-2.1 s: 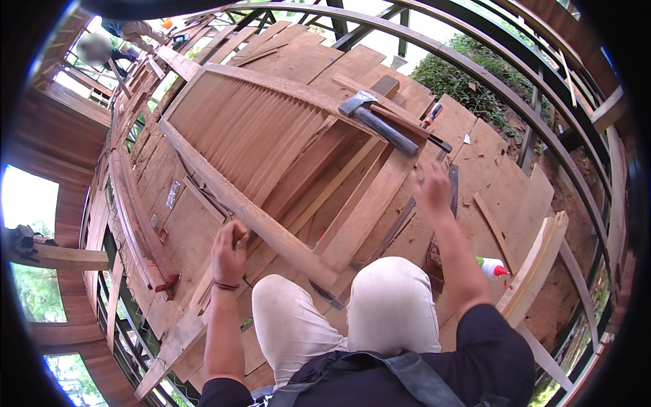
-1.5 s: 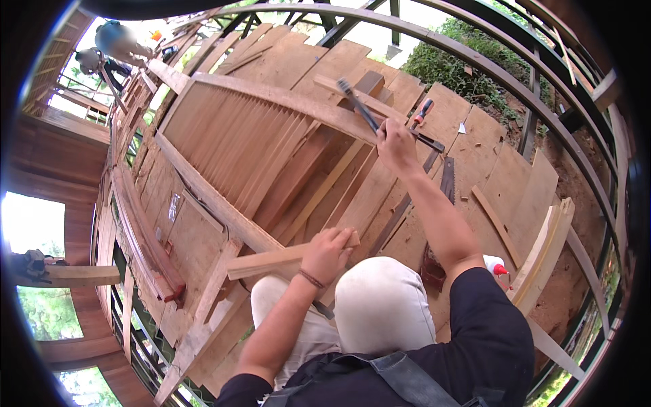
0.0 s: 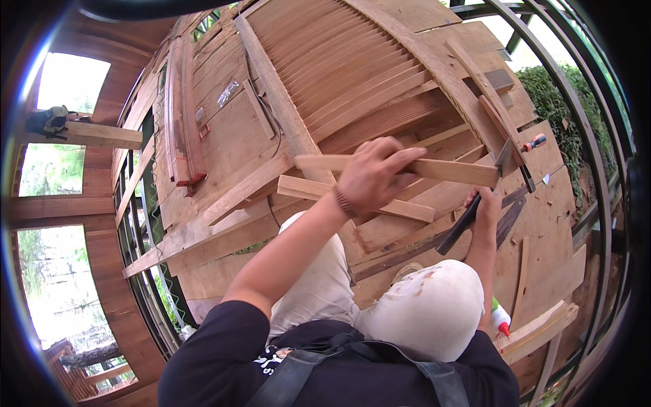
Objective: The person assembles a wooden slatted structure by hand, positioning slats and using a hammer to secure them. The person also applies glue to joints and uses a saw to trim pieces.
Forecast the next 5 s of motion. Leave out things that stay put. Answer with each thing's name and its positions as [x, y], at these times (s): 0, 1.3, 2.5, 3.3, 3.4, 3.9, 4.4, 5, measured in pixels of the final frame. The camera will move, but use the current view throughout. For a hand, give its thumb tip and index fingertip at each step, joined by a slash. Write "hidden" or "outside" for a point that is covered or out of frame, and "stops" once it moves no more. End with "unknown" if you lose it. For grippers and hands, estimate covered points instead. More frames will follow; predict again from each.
hatchet with black handle: [478, 201] hidden [477, 193] [479, 194] [480, 191] [480, 181] [497, 111] [486, 103]
thin wooden slat: [397, 166] [394, 122] [390, 118] [388, 120] [382, 111] [383, 107] [388, 107] [388, 109]
left hand: [406, 174]/[416, 155] [421, 122]/[416, 105] [419, 113]/[411, 99] [413, 118]/[404, 105] [396, 115]/[386, 101] [343, 140]/[344, 121] stops

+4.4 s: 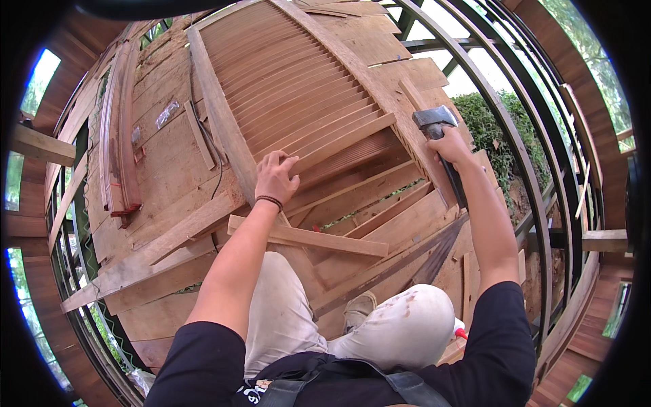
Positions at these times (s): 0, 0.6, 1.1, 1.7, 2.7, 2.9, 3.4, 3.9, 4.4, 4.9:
hatchet with black handle: [444, 149] [431, 140] [428, 144] [435, 145] [419, 275] [420, 274] [426, 257] stops
thin wooden slat: [339, 143] [339, 145] [339, 145] [333, 143] [324, 141] [325, 141] [335, 143] [329, 150] [331, 157] [331, 157]
left hand: [296, 177]/[296, 160] [295, 178]/[297, 160] [300, 176]/[298, 159] [297, 175]/[294, 159] [287, 175]/[284, 156] [287, 176]/[283, 158] [348, 120]/[334, 107] [353, 127]/[343, 109] [357, 132]/[353, 114] unknown
right hand: [429, 144]/[433, 142] [415, 134]/[422, 131] [414, 137]/[422, 134] [421, 142]/[431, 133] [408, 271]/[418, 273] [408, 269]/[419, 271] [432, 261]/[438, 265] [383, 122]/[404, 106] [381, 129]/[407, 120] [381, 131]/[408, 120]

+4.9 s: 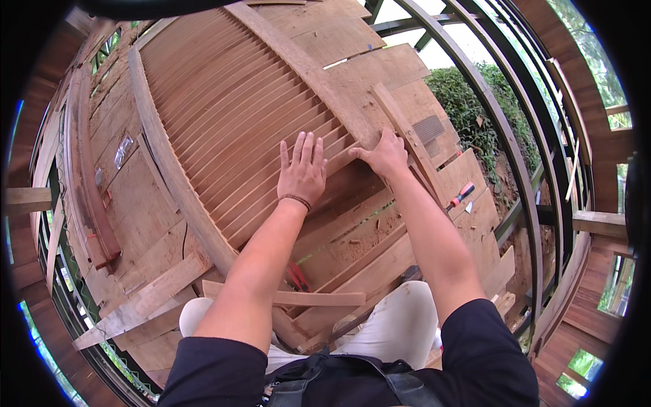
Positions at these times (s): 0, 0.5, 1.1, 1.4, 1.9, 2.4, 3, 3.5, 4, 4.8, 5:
thin wooden slat: [286, 297] [286, 297] [286, 297] [286, 297] [286, 297] [286, 297] [286, 297] [286, 297] [286, 297] [364, 228] [394, 225]
right hand: [352, 154]/[384, 134] [352, 154]/[384, 133] [352, 153]/[384, 133] [354, 154]/[384, 134] [354, 152]/[386, 135] [352, 153]/[382, 134] [360, 139]/[381, 130] [374, 137]/[386, 129] [303, 263]/[306, 252] [355, 246]/[365, 236] [378, 226]/[391, 224]

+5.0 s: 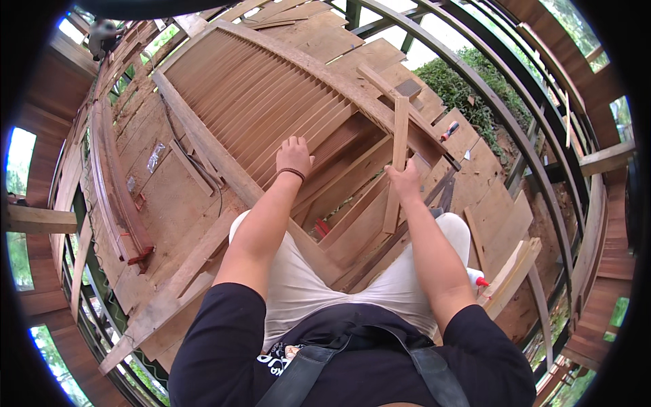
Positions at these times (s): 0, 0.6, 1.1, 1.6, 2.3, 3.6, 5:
thin wooden slat: [398, 163] [397, 162] [396, 161] [393, 161] [390, 157] [361, 138] [331, 159]
thin wooden slat: [396, 169] [394, 166] [393, 164] [390, 162] [388, 158] [408, 157] [408, 157]
left hand: [311, 158]/[300, 143] [312, 157]/[304, 144] [325, 138]/[317, 127] [369, 128]/[370, 121] [343, 181]/[333, 160] [251, 173]/[235, 167] [264, 217]/[236, 177]
right hand: [385, 165]/[396, 164] [387, 171]/[395, 169] [387, 173]/[396, 170] [384, 175]/[393, 173] [383, 164]/[392, 164] [343, 148]/[341, 147] [335, 165]/[330, 155]

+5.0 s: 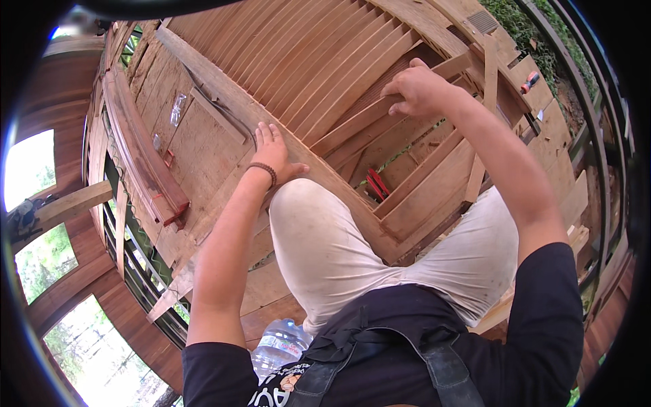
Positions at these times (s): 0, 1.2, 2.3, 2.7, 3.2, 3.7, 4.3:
hatchet with black handle: hidden hidden hidden hidden hidden [489, 182] [547, 180]
thin wooden slat: [389, 103] [386, 102] [371, 93] [373, 88] [377, 87] [377, 87] [368, 84]
right hand: [394, 111]/[387, 97] [395, 110]/[385, 91] [386, 102]/[375, 87] [375, 103]/[363, 87] [520, 142]/[523, 129] [474, 222]/[475, 221] [529, 213]/[534, 212]

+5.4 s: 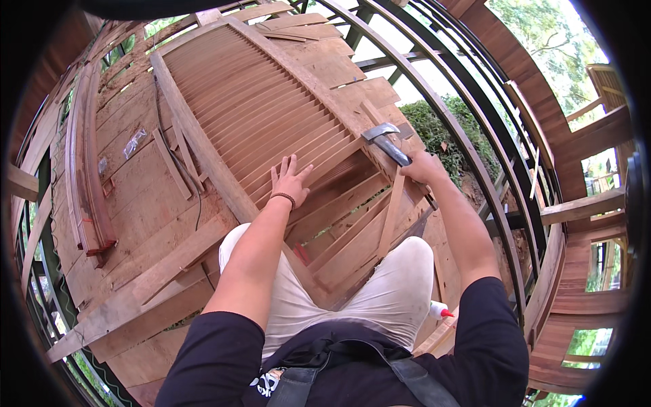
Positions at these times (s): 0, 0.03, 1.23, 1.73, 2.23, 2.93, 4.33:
hatchet with black handle: [390, 148] [389, 144] [398, 148] [431, 250] [411, 262] hidden hidden
left hand: [307, 190]/[311, 163] [306, 189]/[310, 162] [305, 188]/[309, 164] [305, 189]/[308, 162] [313, 145]/[299, 132] [316, 151]/[307, 135] [340, 140]/[329, 125]
right hand: [404, 167]/[410, 159] [403, 167]/[408, 159] [408, 178]/[412, 167] [420, 263]/[422, 266] [387, 289]/[391, 291] [366, 147]/[378, 128] [354, 148]/[374, 130]

